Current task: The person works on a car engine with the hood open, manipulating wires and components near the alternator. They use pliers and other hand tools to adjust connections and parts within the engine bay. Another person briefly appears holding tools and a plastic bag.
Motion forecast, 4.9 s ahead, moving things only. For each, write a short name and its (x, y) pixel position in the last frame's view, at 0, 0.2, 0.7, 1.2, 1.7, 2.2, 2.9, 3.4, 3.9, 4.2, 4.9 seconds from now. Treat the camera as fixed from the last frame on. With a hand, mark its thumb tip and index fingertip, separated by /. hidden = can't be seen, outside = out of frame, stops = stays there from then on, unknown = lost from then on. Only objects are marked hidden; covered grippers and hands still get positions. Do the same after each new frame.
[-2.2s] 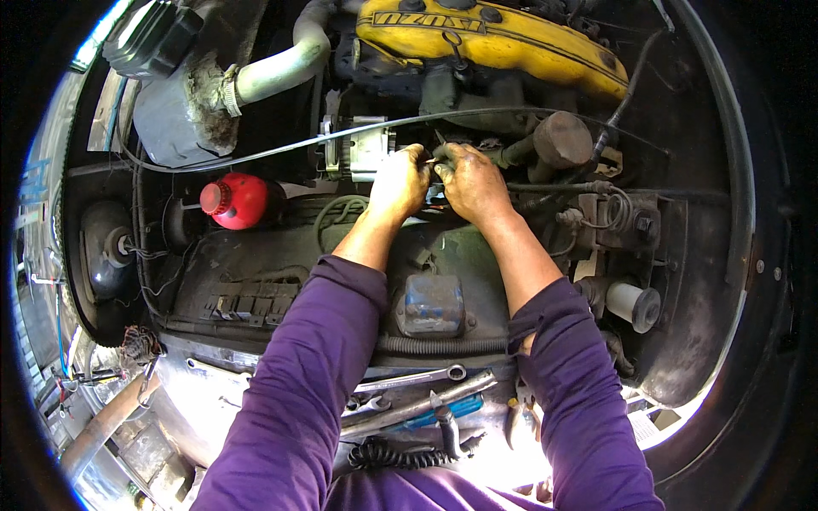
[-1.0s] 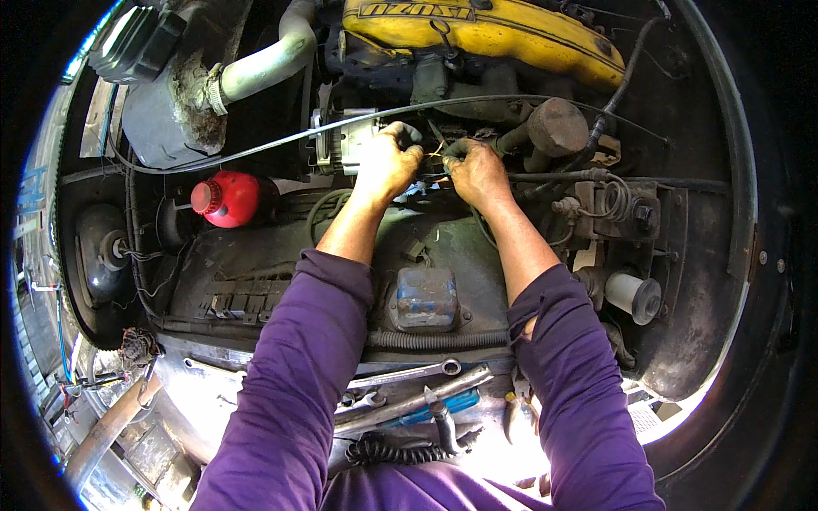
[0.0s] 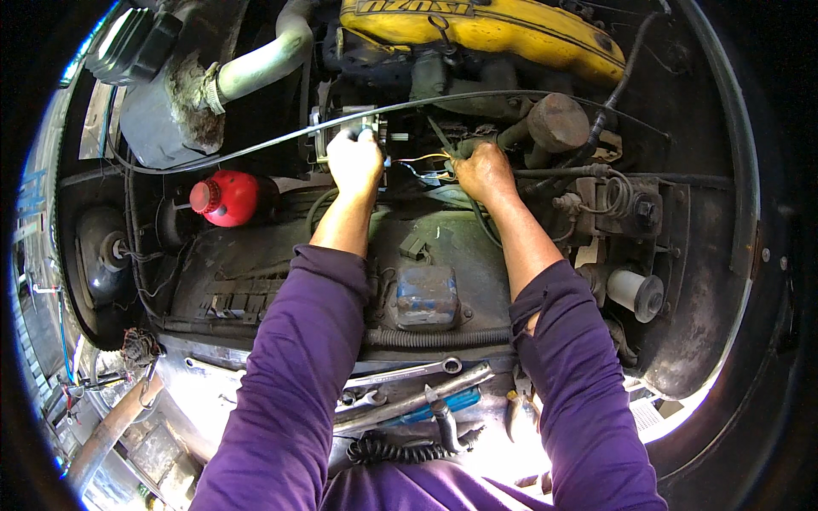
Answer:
left hand: (371, 129)/(368, 133) (402, 136)/(401, 138) (394, 132)/(397, 127) (414, 132)/(414, 130) (420, 133)/(411, 133) (426, 133)/(415, 135) (418, 129)/(410, 134) (416, 129)/(408, 134) (410, 126)/(405, 132) stops
right hand: (454, 159)/(459, 158) (449, 156)/(455, 152) (447, 155)/(451, 153) (440, 164)/(441, 162) (448, 149)/(451, 145) (448, 149)/(453, 142) (465, 152)/(470, 147) (473, 151)/(475, 147) (462, 165)/(472, 159) (482, 168)/(487, 163) (489, 179)/(487, 171)

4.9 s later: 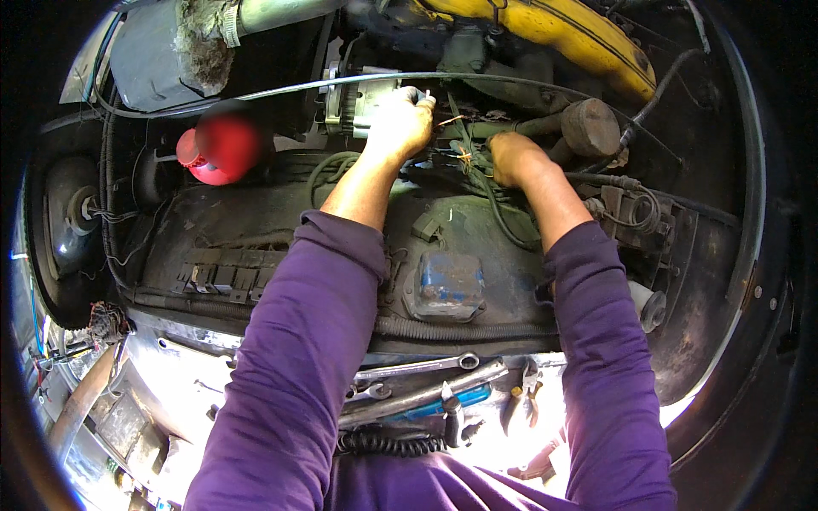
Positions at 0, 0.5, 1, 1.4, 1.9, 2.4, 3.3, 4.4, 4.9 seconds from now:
left hand: (432, 98)/(422, 102) (434, 98)/(422, 102) (432, 102)/(420, 104) (430, 105)/(412, 100) (430, 105)/(407, 104) (440, 124)/(430, 114) (424, 187)/(419, 161) (467, 172)/(461, 167) (469, 192)/(455, 180)
right hand: (501, 167)/(499, 158) (493, 163)/(490, 157) (486, 133)/(494, 121) (508, 145)/(503, 137) (512, 144)/(507, 137) (509, 140)/(504, 132) (511, 142)/(505, 132) (495, 131)/(490, 126) (495, 133)/(490, 125)

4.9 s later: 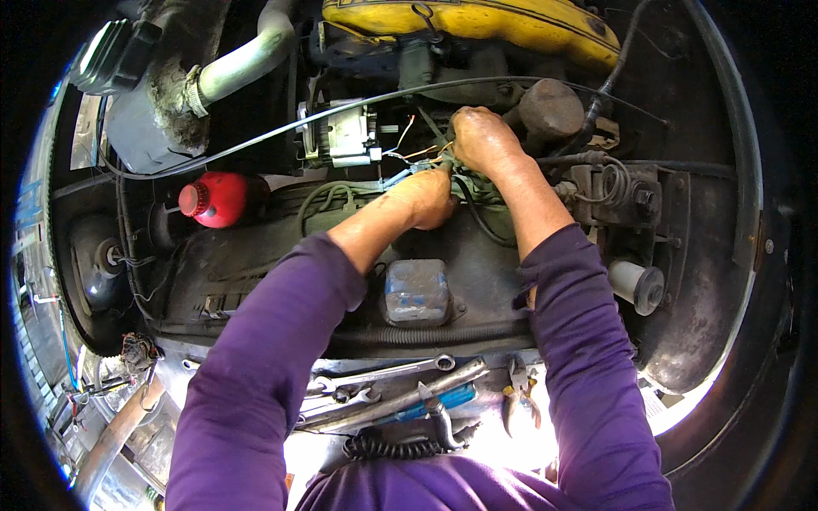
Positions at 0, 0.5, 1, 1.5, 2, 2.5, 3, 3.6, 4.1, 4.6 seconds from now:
left hand: (451, 199)/(438, 190) (409, 149)/(396, 133) (410, 140)/(404, 132) (413, 141)/(412, 138) (425, 148)/(416, 141) stops
right hand: (465, 137)/(461, 131) (466, 137)/(464, 134) (452, 138)/(451, 126) (435, 134)/(424, 121) (432, 134)/(425, 125) (426, 137)/(424, 132) (442, 142)/(427, 132) (431, 138)/(435, 139) (438, 136)/(429, 131) (425, 140)/(434, 141)

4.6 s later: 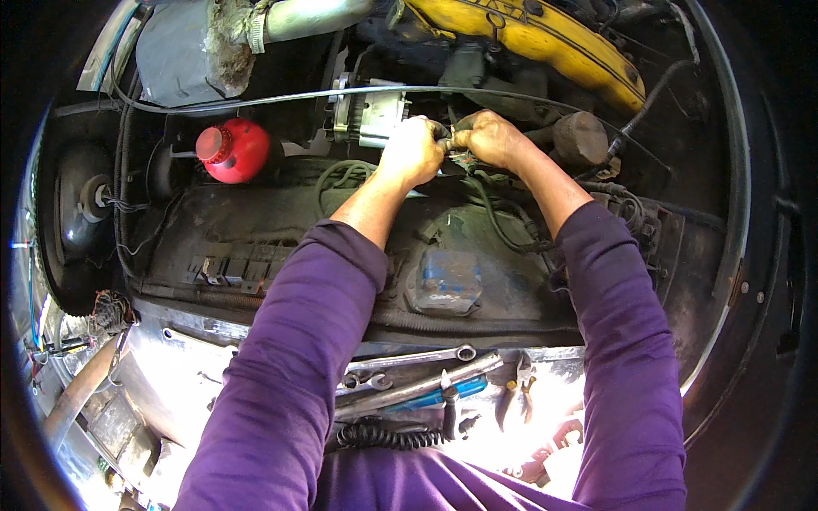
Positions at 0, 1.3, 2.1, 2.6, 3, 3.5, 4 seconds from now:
wiring harness with stripped colored wires: (450, 144) (460, 150) (462, 145) (462, 137) (465, 132) (465, 127) hidden
black coiled cord: (389, 437) (389, 437) (389, 437) (389, 437) (428, 434) (393, 446) (386, 448)
left hand: (449, 144)/(442, 136) (443, 131)/(433, 128) (445, 131)/(431, 125) (452, 124)/(440, 120) (451, 116)/(448, 117) stops
right hand: (454, 138)/(459, 141) (488, 148)/(499, 150) (490, 155)/(502, 139) (506, 411)/(517, 403) (366, 459)/(358, 438) (425, 437)/(436, 422) (400, 474)/(357, 464)

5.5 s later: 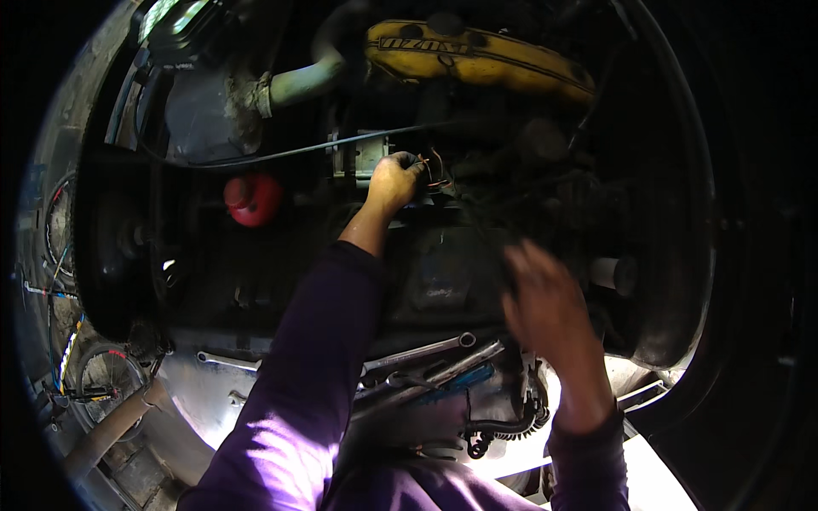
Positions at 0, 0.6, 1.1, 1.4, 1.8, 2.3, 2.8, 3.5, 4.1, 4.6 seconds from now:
right hand: (506, 313)/(504, 276) (460, 175)/(460, 160) (455, 161)/(441, 153) (464, 176)/(441, 163) (474, 182)/(463, 164) (461, 177)/(455, 164) (447, 163)/(432, 155) (440, 171)/(437, 168) (441, 160)/(449, 170) (449, 167)/(441, 162)

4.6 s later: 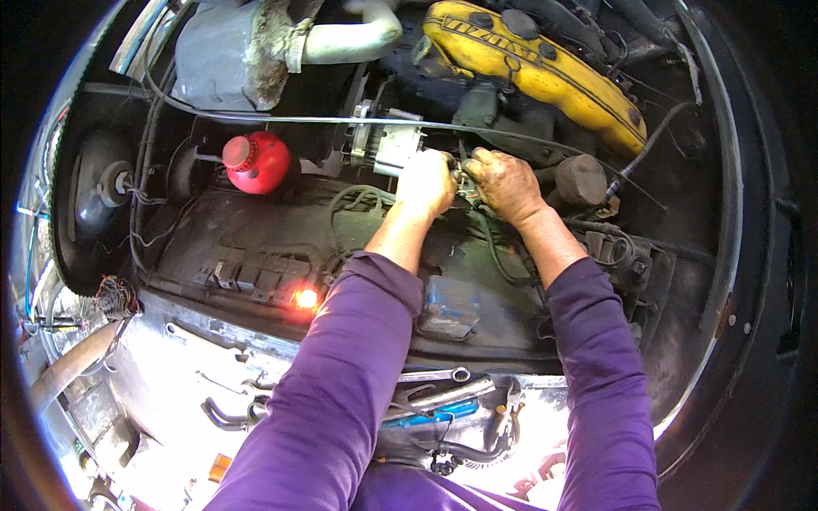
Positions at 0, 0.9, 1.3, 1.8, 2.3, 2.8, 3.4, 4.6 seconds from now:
left hand: (458, 173)/(449, 166) (456, 172)/(448, 164) (451, 173)/(450, 170) (456, 170)/(451, 165) (458, 172)/(451, 166) (446, 170)/(447, 155) (441, 167)/(443, 155) (463, 167)/(437, 154)
right hand: (477, 178)/(470, 170) (476, 176)/(469, 168) (467, 171)/(465, 169) (478, 174)/(474, 169) (471, 171)/(473, 168) (472, 167)/(472, 164) (461, 173)/(465, 177) (463, 181)/(459, 186)

